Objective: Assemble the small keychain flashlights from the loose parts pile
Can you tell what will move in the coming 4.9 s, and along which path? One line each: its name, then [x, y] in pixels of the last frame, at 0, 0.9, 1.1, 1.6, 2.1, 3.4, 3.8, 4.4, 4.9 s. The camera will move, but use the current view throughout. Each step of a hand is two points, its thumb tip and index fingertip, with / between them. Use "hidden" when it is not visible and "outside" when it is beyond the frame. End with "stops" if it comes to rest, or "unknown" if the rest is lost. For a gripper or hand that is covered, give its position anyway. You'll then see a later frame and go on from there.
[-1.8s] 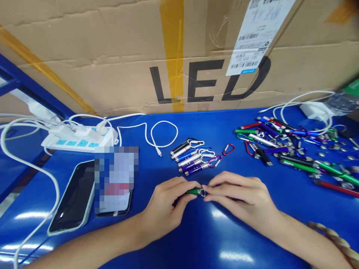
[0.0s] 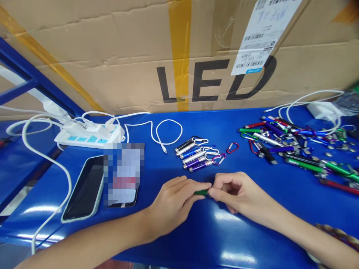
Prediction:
green flashlight body: [197, 194] [193, 186] [193, 186] [195, 190] [195, 194] [199, 192] [195, 189] stops
silver end cap with key ring: [209, 193] [206, 186] [207, 185] [208, 189] [207, 192] [209, 190] [207, 186] [207, 185] [208, 189]
left hand: [202, 194]/[210, 190] [198, 186]/[208, 182] [197, 187]/[208, 182] [199, 191]/[203, 193] [199, 192]/[203, 201] [202, 194]/[216, 186] [201, 191]/[210, 184] [202, 190]/[207, 183] [202, 191]/[209, 186]
right hand: [204, 192]/[220, 202] [210, 192]/[206, 184] [210, 190]/[208, 183] [214, 184]/[210, 193] [205, 190]/[208, 196] [206, 188]/[217, 196] [206, 184]/[211, 191] [209, 185]/[206, 182] [211, 192]/[206, 187]

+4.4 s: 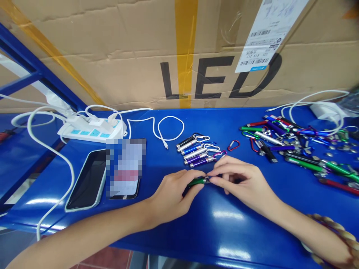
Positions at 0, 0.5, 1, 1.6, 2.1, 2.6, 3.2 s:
green flashlight body: [195, 182] [195, 181] [194, 184] [195, 184] [200, 182] [164, 156] [119, 159]
silver end cap with key ring: [207, 179] [208, 180] [207, 183] [212, 183] [221, 163] [222, 162] [227, 164]
left hand: [202, 185]/[208, 178] [202, 185]/[210, 180] [203, 187]/[212, 184] [203, 182]/[208, 178] [204, 181]/[208, 179] [151, 156]/[160, 153] [113, 158]/[119, 150]
right hand: [209, 180]/[207, 177] [212, 186]/[206, 181] [212, 188]/[209, 185] [216, 186]/[215, 177] [227, 167]/[225, 161] [224, 169]/[223, 163] [227, 172]/[224, 164]

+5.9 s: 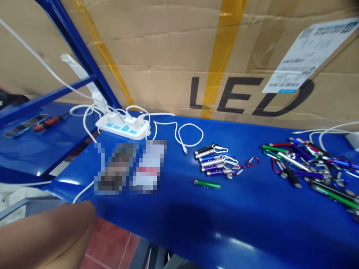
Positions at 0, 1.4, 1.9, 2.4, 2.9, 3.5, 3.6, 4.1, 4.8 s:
green flashlight body: [208, 185] [208, 185] [209, 185] [211, 189] [207, 192] [206, 195] [206, 195] [204, 191] [206, 189]
silver end cap with key ring: [229, 176] [229, 176] [229, 176] [229, 177] [225, 185] [221, 185] [220, 186] [217, 187] [226, 178]

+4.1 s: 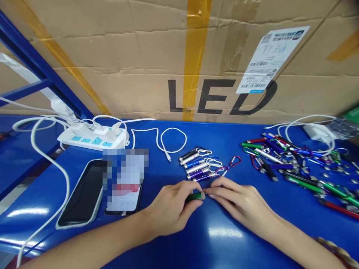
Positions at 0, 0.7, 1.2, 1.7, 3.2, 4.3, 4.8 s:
green flashlight body: [193, 197] [195, 193] [204, 201] [206, 214] [204, 204] [202, 202] [204, 205]
silver end cap with key ring: [204, 194] [212, 184] [215, 202] [215, 211] [213, 204] stops
left hand: [198, 197]/[202, 196] [200, 194]/[202, 192] [209, 202]/[209, 201] [208, 209]/[202, 221] [205, 204]/[213, 209] [204, 202]/[212, 202] [208, 204]/[209, 209]
right hand: [216, 195]/[204, 193] [216, 183]/[214, 187] [215, 200]/[217, 207] [210, 217]/[216, 213] [211, 205]/[214, 207] [215, 205]/[214, 203] [209, 204]/[214, 208]

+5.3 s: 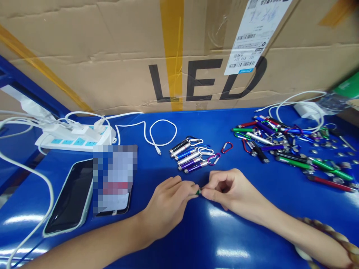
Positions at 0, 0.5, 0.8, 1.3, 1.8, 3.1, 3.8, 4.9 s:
left hand: [193, 188]/[195, 197] [196, 192]/[208, 184] [195, 190]/[203, 188] [197, 191]/[202, 178] [198, 194]/[207, 187] [196, 194]/[198, 197] [193, 194]/[195, 197] [199, 195]/[207, 187]
right hand: [198, 196]/[213, 200] [199, 193]/[218, 199] [198, 191]/[212, 198] [201, 185]/[204, 190] [199, 191]/[208, 198] [212, 192]/[209, 198] [204, 193]/[204, 198] [198, 190]/[216, 201]

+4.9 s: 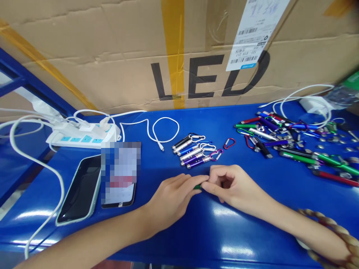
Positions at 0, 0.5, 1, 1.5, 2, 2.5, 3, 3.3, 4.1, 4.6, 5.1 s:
left hand: [201, 188]/[209, 181] [195, 182]/[202, 180] [197, 184]/[201, 179] [196, 181]/[202, 178] [196, 183]/[201, 182] [197, 184]/[203, 184] [196, 185]/[204, 185] [196, 187]/[203, 190] [198, 186]/[204, 182] [198, 185]/[205, 182] [193, 184]/[203, 182]
right hand: [200, 183]/[217, 194] [200, 186]/[205, 181] [206, 185]/[203, 186] [208, 183]/[203, 184] [210, 183]/[203, 182] [212, 183]/[205, 183] [209, 183]/[205, 187] [200, 190]/[206, 192] [199, 184]/[212, 192] [202, 183]/[216, 191] [215, 182]/[207, 184]

